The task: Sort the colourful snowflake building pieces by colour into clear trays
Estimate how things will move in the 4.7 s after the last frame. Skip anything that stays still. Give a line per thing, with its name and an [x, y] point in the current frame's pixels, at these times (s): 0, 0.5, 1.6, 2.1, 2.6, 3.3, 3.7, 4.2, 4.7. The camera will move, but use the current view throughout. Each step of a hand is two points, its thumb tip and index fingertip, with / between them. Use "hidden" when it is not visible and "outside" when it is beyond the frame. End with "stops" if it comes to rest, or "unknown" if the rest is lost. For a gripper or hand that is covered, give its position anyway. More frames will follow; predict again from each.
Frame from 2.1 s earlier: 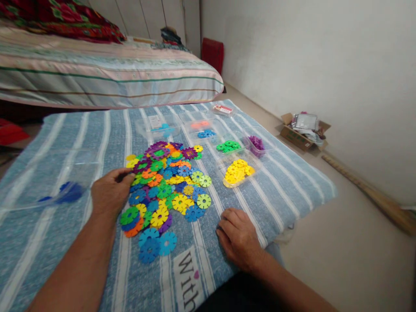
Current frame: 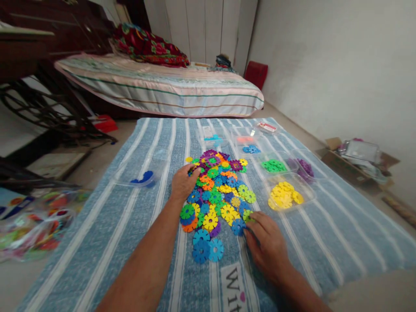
clear tray with dark blue pieces: [143, 173] [143, 173] [143, 173] [146, 174] [149, 174] [150, 178] [155, 194] [150, 201] [147, 198]
lime green snowflake piece: [248, 216] [249, 217] [227, 193] [166, 160] [159, 165] [162, 170] [170, 185] [170, 193] [170, 193]
lime green snowflake piece: [250, 197] [250, 197] [250, 197] [250, 197] [250, 197] [250, 197] [245, 197] [244, 200] [232, 211]
left hand: [199, 169]/[197, 167] [197, 169]/[197, 167] [218, 191]/[220, 195] [161, 162]/[165, 157] [155, 164]/[156, 163] [157, 184]/[154, 188] [149, 211]/[143, 217] [163, 212]/[165, 207] [229, 215]/[229, 218]
right hand: [251, 231]/[245, 226] [247, 224]/[248, 212] [233, 199]/[231, 199] [242, 209]/[239, 209] [265, 227]/[262, 222] [252, 204]/[246, 200] [251, 203]/[244, 195] [252, 202]/[245, 197] [240, 210]/[238, 208]

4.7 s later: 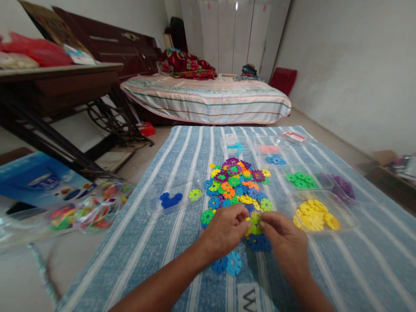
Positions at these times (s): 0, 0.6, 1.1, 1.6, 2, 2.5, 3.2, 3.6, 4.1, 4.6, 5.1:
lime green snowflake piece: [254, 223] [192, 182] [195, 185] [195, 185] [195, 185] hidden hidden hidden hidden hidden hidden
lime green snowflake piece: [266, 205] [266, 205] [266, 205] [268, 205] [254, 213] [194, 180] [192, 185] stops
small yellow snowflake piece: [256, 215] [256, 215] [256, 215] [256, 215] [256, 215] [256, 215] [258, 215] [257, 216] [262, 214] [283, 207] hidden
left hand: [251, 226]/[250, 229] [185, 180]/[188, 184] [189, 178]/[187, 179] [234, 208]/[232, 215] [252, 219]/[255, 220] [191, 178]/[193, 179] [185, 179]/[187, 175] [231, 206]/[229, 212] [224, 200]/[227, 194] [223, 200]/[224, 190] [223, 198]/[225, 191]
right hand: [263, 223]/[260, 220] [272, 219]/[267, 218] [273, 215]/[269, 210] [268, 206]/[266, 203] [261, 216]/[255, 213] [260, 216]/[260, 208] [257, 219]/[258, 212] [258, 217]/[255, 219] [267, 211]/[263, 210] [290, 212]/[286, 209] [251, 229]/[251, 221]

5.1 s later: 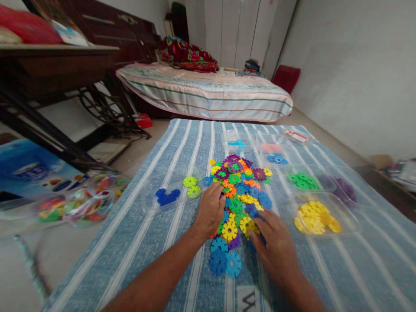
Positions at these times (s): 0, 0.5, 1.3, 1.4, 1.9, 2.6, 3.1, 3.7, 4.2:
blue snowflake piece: [269, 227] [269, 227] [269, 227] [269, 227] [270, 229] [286, 158] hidden hidden hidden
right hand: [251, 230]/[251, 221] [247, 231]/[248, 223] [282, 232]/[278, 227] [271, 234]/[267, 226] [269, 234]/[266, 226] [283, 162]/[281, 156] [259, 217]/[261, 216] [268, 223]/[260, 219] [268, 208]/[264, 207]

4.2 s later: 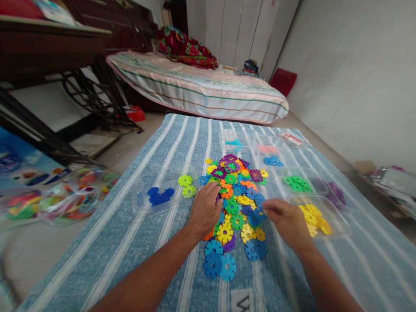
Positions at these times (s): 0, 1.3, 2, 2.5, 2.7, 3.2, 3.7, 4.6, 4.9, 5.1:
small yellow snowflake piece: [259, 234] [259, 234] [259, 234] [263, 234] [262, 233] [269, 228] hidden hidden hidden hidden
yellow snowflake piece: [248, 233] [248, 233] [248, 233] [248, 233] [248, 233] [248, 233] [248, 233] [250, 231] [256, 229] [300, 210]
right hand: [265, 210]/[261, 209] [257, 217]/[259, 225] [271, 208]/[269, 212] [263, 237]/[261, 241] [262, 234]/[262, 243] [273, 230]/[271, 240] [267, 231]/[266, 231] [256, 227]/[256, 234] [261, 225]/[261, 236] [302, 214]/[301, 216]

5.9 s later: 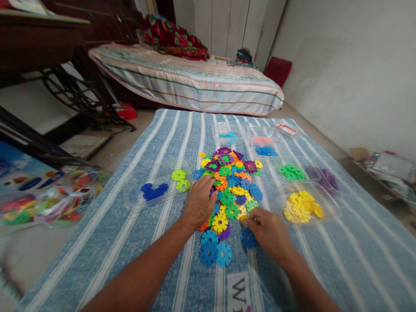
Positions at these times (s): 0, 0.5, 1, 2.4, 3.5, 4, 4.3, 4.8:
small yellow snowflake piece: [244, 219] [288, 211] hidden hidden hidden hidden hidden hidden
blue snowflake piece: [249, 237] [249, 237] [249, 237] [256, 232] hidden hidden hidden hidden
right hand: [248, 218]/[249, 224] [281, 224]/[277, 221] [252, 243]/[250, 236] [256, 235]/[257, 230] [232, 250]/[232, 249] [211, 265]/[215, 254] [216, 260]/[216, 254] [213, 264]/[212, 245]

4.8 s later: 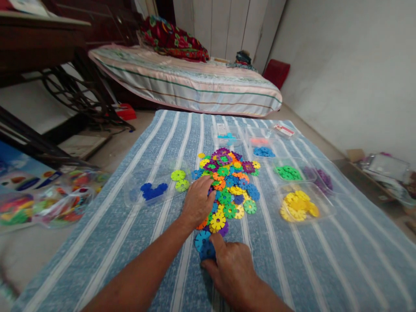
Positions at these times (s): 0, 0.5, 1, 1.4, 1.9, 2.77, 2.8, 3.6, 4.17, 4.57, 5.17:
blue snowflake piece: [208, 250] [254, 235] [284, 216] [263, 217] [273, 147] hidden hidden hidden hidden hidden hidden
light blue snowflake piece: [203, 241] [203, 241] [203, 241] [203, 241] [204, 244] [213, 213] [214, 205] hidden hidden hidden hidden
light blue snowflake piece: [221, 252] [221, 252] [221, 252] [221, 252] [221, 252] [221, 252] [221, 252] [221, 252] [221, 252] [224, 193] [228, 131]
left hand: [213, 191]/[215, 182] [213, 191]/[215, 182] [212, 190]/[214, 183] [209, 220]/[210, 220] [204, 258]/[202, 258] [209, 217]/[206, 224] [210, 211]/[208, 216] [221, 207]/[217, 215] [219, 262]/[216, 257] unknown
right hand: [210, 262]/[210, 244] [258, 235]/[261, 245] [290, 215]/[297, 227] [268, 217]/[274, 229] [282, 149]/[284, 147] [242, 195]/[240, 201] stops

